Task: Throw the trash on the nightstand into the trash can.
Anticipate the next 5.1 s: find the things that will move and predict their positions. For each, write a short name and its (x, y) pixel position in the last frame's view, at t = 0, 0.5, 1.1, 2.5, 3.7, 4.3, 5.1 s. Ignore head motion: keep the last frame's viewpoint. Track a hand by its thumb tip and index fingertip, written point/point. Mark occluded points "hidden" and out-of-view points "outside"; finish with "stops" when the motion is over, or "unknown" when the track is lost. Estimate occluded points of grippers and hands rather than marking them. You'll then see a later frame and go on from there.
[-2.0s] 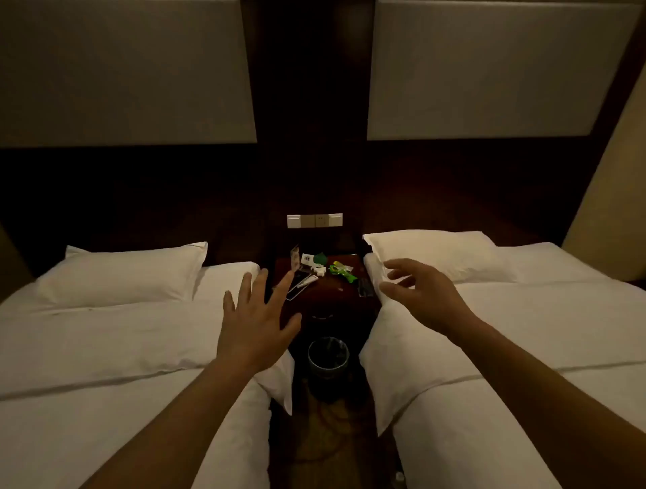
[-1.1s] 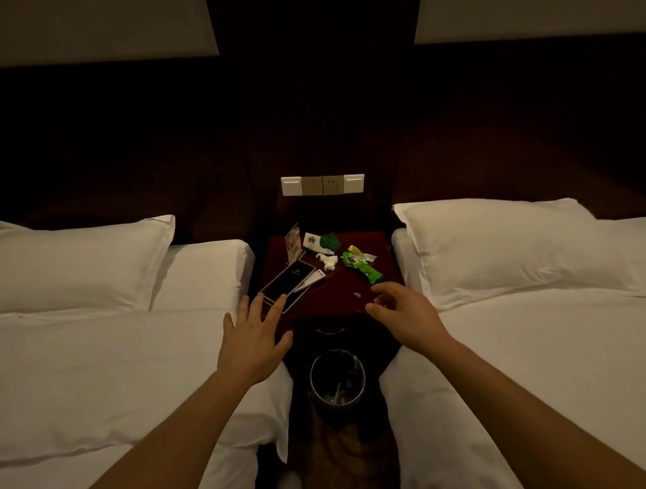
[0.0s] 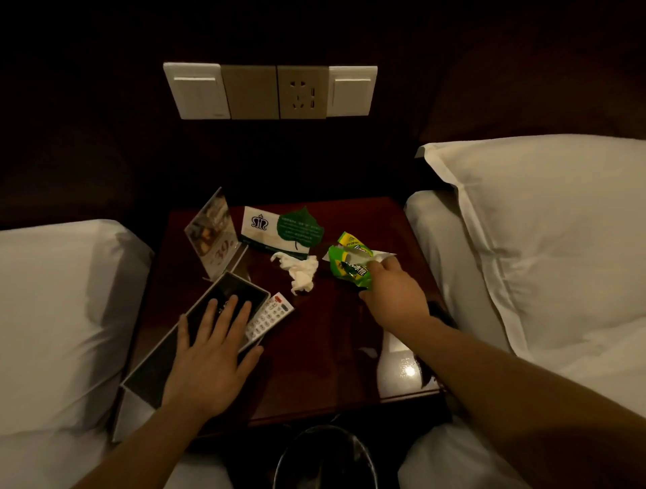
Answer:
green and yellow snack wrapper: (352, 262) (353, 266) (329, 325) outside stops
small crumpled white tissue: (303, 279) (303, 279) (303, 279) (302, 280) outside (323, 484) (323, 484)
wide crumpled white tissue: (374, 256) (374, 256) (374, 256) (374, 256) (374, 256) (374, 256) (346, 261)
left hand: (257, 344)/(244, 301) (257, 346)/(246, 304) (259, 349)/(244, 306) (239, 332)/(243, 302) stops
right hand: (361, 294)/(371, 269) (379, 289)/(379, 277) (359, 348)/(355, 329) (311, 290)/(309, 274) outside/(317, 484) (337, 443)/(330, 423) (361, 278)/(359, 264)

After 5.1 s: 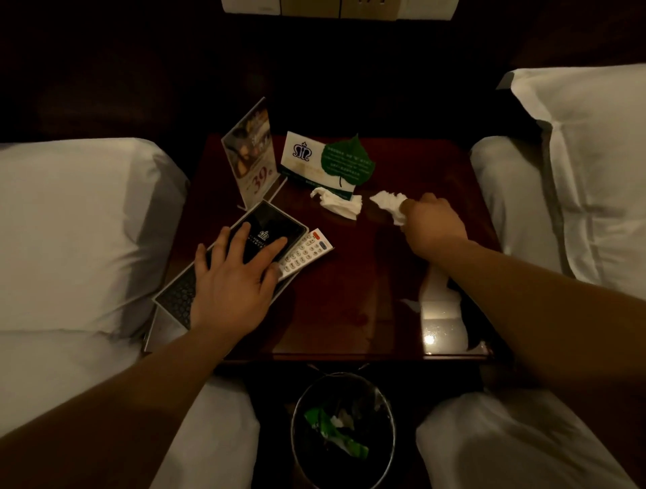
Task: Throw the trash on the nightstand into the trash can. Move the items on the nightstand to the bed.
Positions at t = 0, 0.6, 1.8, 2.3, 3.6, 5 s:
wide crumpled white tissue: (394, 206) (376, 301) (343, 424) (343, 424) (343, 424) hidden
twisted white tissue: (338, 204) (338, 204) (338, 204) (331, 202) (340, 367) (335, 427)
right hand: (410, 226)/(409, 211) (378, 319)/(380, 315) (336, 332)/(333, 318) (348, 220)/(339, 201) (372, 377)/(357, 366) (417, 310)/(410, 289)

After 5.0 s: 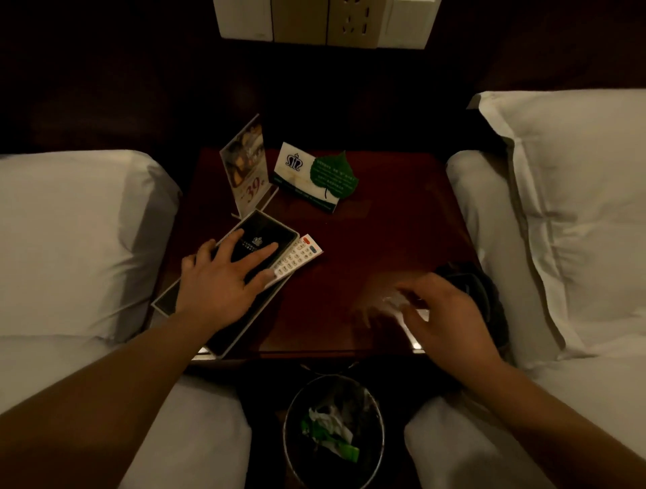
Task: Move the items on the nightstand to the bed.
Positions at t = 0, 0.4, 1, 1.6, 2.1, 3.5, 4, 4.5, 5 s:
black folder with white remote: (231, 280) (240, 288) (230, 300) (205, 278) (197, 288) outside hidden hidden hidden
white card with green leaf: (314, 176) (314, 176) (314, 176) (313, 174) (333, 186) outside hidden hidden hidden
left hand: (273, 269)/(272, 239) (256, 308)/(197, 278) (244, 315)/(210, 299) (220, 291)/(210, 281) (191, 291)/(194, 287) outside unknown
right hand: (401, 306)/(394, 287) (338, 256)/(334, 240) (328, 218)/(345, 207) (335, 185)/(355, 175) (358, 199)/(356, 197) outside unknown

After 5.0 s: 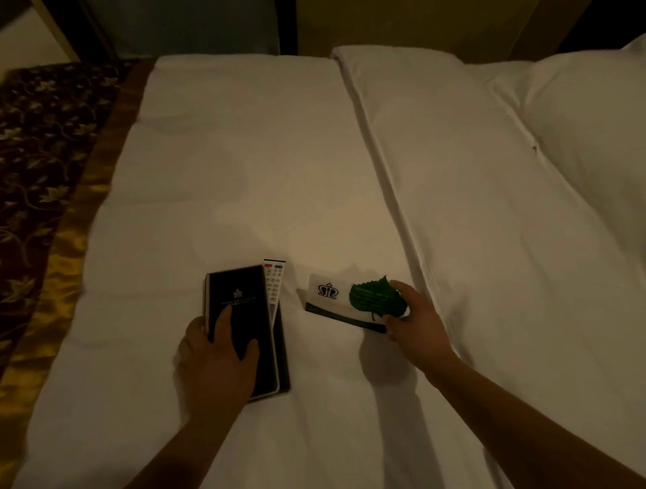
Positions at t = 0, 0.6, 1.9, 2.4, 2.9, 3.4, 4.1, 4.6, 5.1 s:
acrylic price sign stand: outside outside outside outside outside outside (368, 386) (324, 324) (320, 327)
left hand: (253, 347)/(223, 313) (388, 359)/(356, 302) outside outside outside outside (380, 435)/(398, 436) (325, 359)/(328, 356) (328, 362)/(328, 348)
right hand: (387, 317)/(388, 284) (462, 341)/(466, 312) outside outside unknown

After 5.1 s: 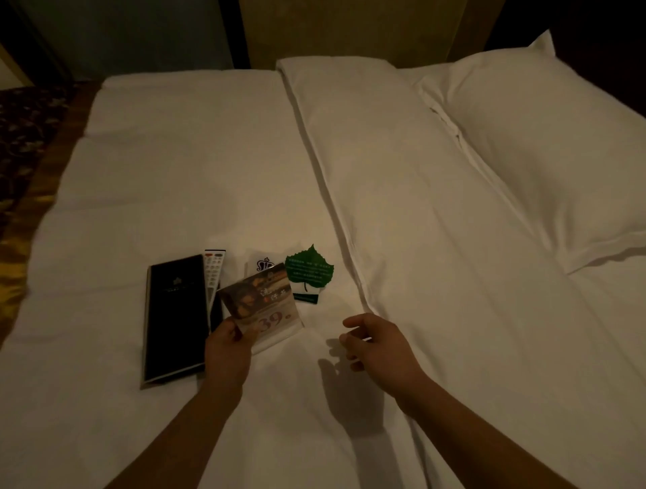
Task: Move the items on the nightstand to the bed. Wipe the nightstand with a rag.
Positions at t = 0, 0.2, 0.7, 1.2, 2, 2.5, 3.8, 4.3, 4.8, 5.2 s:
acrylic price sign stand: (261, 308) (259, 308) (250, 302) (250, 302) hidden hidden hidden hidden hidden hidden
left hand: (258, 331)/(259, 320) (259, 339)/(246, 327) (445, 335)/(416, 284) outside outside outside outside outside outside outside
right hand: (345, 332)/(342, 322) (360, 324)/(357, 313) (490, 343)/(485, 326) outside outside unknown

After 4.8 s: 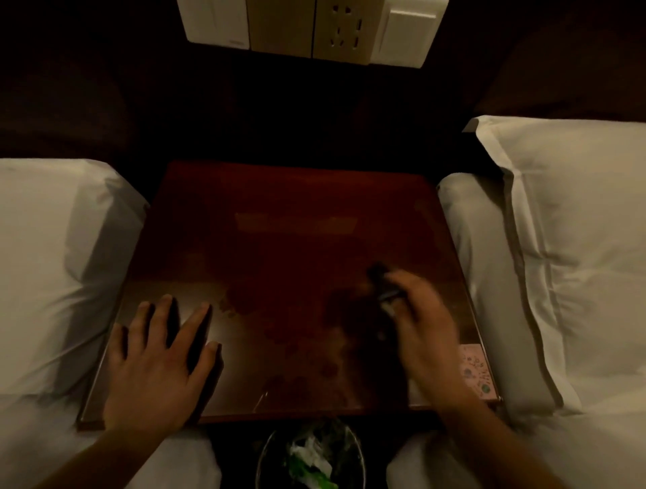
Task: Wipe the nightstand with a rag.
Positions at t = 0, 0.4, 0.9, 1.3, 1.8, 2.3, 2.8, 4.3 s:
dark rag: (390, 297) (325, 248) (295, 288) (163, 318) (199, 323) (408, 343) (228, 371) outside
left hand: (209, 346)/(200, 310) (210, 349)/(202, 310) (178, 339)/(161, 307) (119, 362)/(102, 327) (164, 328)/(163, 291) (179, 339)/(171, 306) (160, 324)/(161, 295) outside
right hand: (397, 298)/(386, 271) (317, 252)/(338, 227) (305, 301)/(311, 268) (203, 331)/(192, 289) (233, 332)/(231, 295) (417, 344)/(429, 315) (251, 377)/(240, 334) outside/(6, 353)

